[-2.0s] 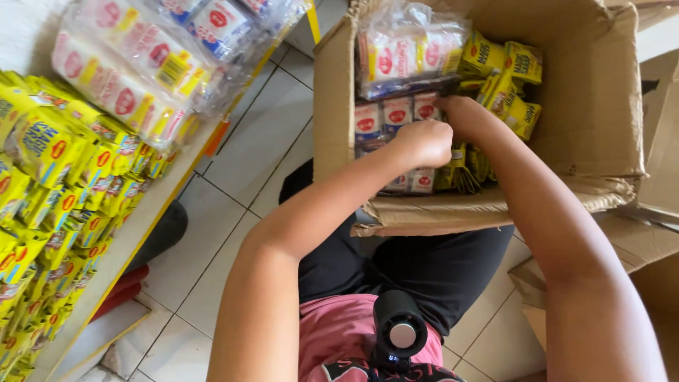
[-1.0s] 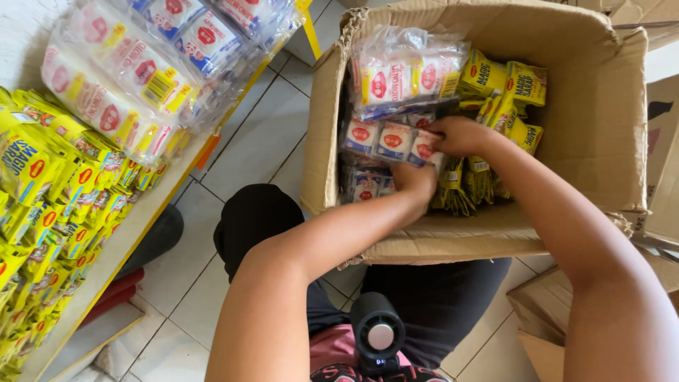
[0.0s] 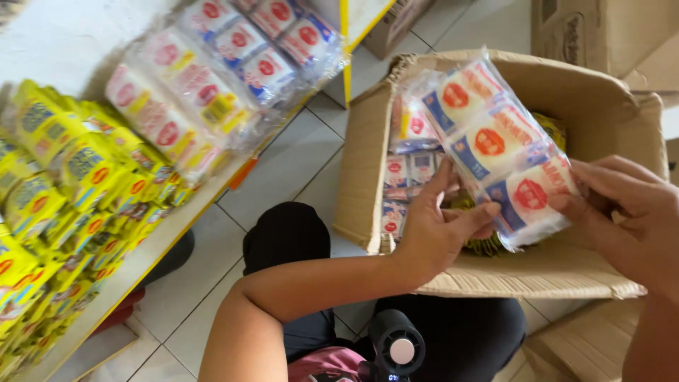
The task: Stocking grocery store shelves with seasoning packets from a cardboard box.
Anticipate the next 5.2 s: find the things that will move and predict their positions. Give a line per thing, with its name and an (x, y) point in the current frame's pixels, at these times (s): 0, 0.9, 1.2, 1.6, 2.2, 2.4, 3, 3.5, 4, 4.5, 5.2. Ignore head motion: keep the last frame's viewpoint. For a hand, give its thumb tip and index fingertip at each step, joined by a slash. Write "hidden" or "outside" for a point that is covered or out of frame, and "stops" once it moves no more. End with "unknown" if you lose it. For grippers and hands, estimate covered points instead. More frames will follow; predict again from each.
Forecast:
blue and white Ajinomoto pack: (492, 145) (330, 20) (323, 15) (324, 12) (262, 4) stops
blue and white Ajinomoto pack with barcode: (420, 170) (420, 170) (420, 170) (420, 170) (420, 170) (420, 170) (420, 170) (425, 144) (420, 155) (481, 161) (335, 58)
left hand: (492, 207)/(471, 156) (365, 77)/(326, 48) (368, 86)/(340, 59) (382, 79)/(352, 57) (368, 73)/(347, 54) (396, 94)/(386, 69) (446, 202)/(448, 189) (435, 197)/(410, 178) (435, 195)/(407, 189) (500, 202)/(495, 199) (395, 114)/(370, 87)
right hand: (556, 198)/(559, 163) (379, 42)/(382, 21) (373, 40)/(378, 26) (379, 44)/(384, 23) (432, 65)/(432, 44) (466, 102)/(464, 82) (468, 162)/(461, 143) (434, 171)/(433, 140) (439, 172)/(435, 156) (488, 179)/(487, 164) (415, 68)/(413, 48)

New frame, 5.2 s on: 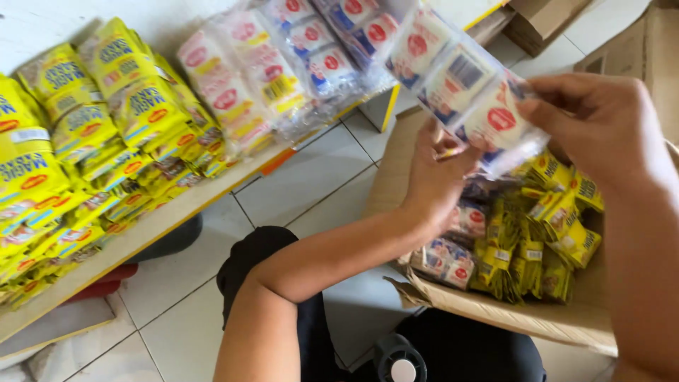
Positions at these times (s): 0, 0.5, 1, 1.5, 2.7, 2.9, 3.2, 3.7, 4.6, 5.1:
blue and white Ajinomoto pack with barcode: (463, 83) (341, 51) (317, 37) (328, 37) stops
yellow and white Ajinomoto pack: (495, 143) (495, 143) (495, 143) (495, 143) (480, 143) (472, 152) (474, 171) (492, 172) (377, 65) (300, 72)
left hand: (482, 149)/(454, 118) (370, 85)/(354, 61) (367, 92)/(326, 76) (369, 99)/(344, 82) (495, 213)/(473, 202) (487, 203)/(460, 189) (471, 202)/(448, 189) (483, 214)/(470, 186) (378, 129)/(341, 80) (312, 118)/(266, 88)
right hand: (522, 108)/(520, 89) (402, 68)/(397, 62) (371, 92)/(368, 52) (372, 92)/(364, 54) (518, 171)/(529, 124) (504, 190)/(513, 153) (478, 228)/(487, 220) (512, 218)/(513, 207) (413, 118)/(406, 99) (339, 106)/(336, 79)

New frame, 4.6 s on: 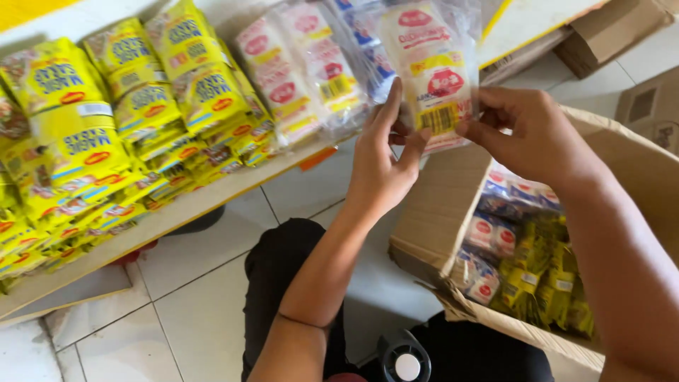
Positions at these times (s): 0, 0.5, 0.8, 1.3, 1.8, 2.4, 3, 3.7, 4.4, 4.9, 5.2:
yellow and white Ajinomoto pack: (431, 69) (345, 66) (346, 67) (312, 49) stops
yellow and white Ajinomoto pack: (556, 153) (556, 153) (556, 153) (556, 153) (556, 153) (530, 146) (526, 157) (559, 184) (414, 113) (286, 74) (283, 87)
left hand: (427, 135)/(398, 80) (358, 115)/(317, 79) (377, 125)/(335, 91) (402, 120)/(363, 86) (605, 232)/(596, 187) (546, 193)/(525, 178) (542, 201)/(522, 183) (560, 220)/(557, 211) (415, 171)/(393, 126) (290, 127)/(253, 91) (285, 125)/(256, 104)
right hand: (464, 128)/(459, 108) (385, 105)/(385, 78) (381, 108)/(381, 90) (434, 126)/(432, 98) (578, 179)/(584, 156) (576, 175)/(586, 140) (576, 179)/(579, 157) (602, 224)/(590, 221) (463, 157)/(444, 131) (320, 108)/(311, 90) (319, 107)/(319, 82)

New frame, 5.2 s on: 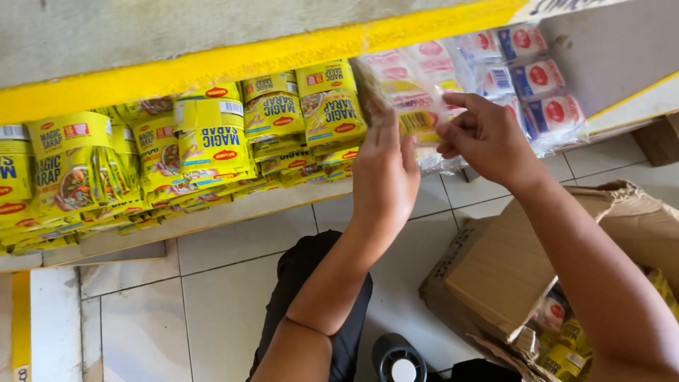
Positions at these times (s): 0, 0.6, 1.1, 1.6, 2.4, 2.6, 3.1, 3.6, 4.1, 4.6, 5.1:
yellow and white Ajinomoto pack: (401, 95) (395, 93) (362, 81) stops
blue and white Ajinomoto pack: (569, 237) (569, 237) (569, 237) (569, 237) (540, 226) (540, 228) (618, 257) outside (557, 85) (532, 76) (516, 69)
left hand: (411, 135)/(391, 108) (439, 159)/(417, 129) (613, 248)/(596, 199) (619, 304)/(608, 287) (535, 275)/(519, 260) (548, 273)/(524, 261) (621, 304)/(601, 296) outside/(676, 249) (553, 149)/(533, 103) (528, 158)/(509, 106) (514, 144)/(507, 127)
right hand: (443, 125)/(444, 99) (431, 140)/(441, 110) (616, 238)/(609, 218) (633, 295)/(635, 280) (575, 252)/(574, 220) (571, 244)/(571, 231) (662, 297)/(661, 271) outside (589, 136)/(592, 116) (549, 147)/(575, 109) (542, 125)/(559, 98)

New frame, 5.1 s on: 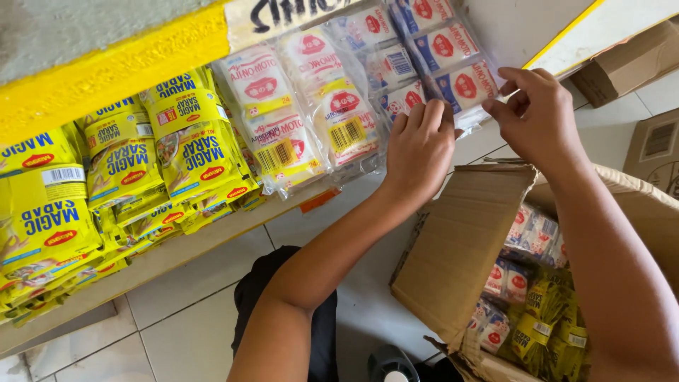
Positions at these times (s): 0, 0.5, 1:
blue and white Ajinomoto pack: (443, 48) (443, 68) (443, 68)
left hand: (458, 135)/(446, 118) (454, 134)/(446, 115) (570, 251)/(571, 202)
right hand: (487, 106)/(499, 71) (491, 109)/(506, 77) (575, 215)/(591, 188)

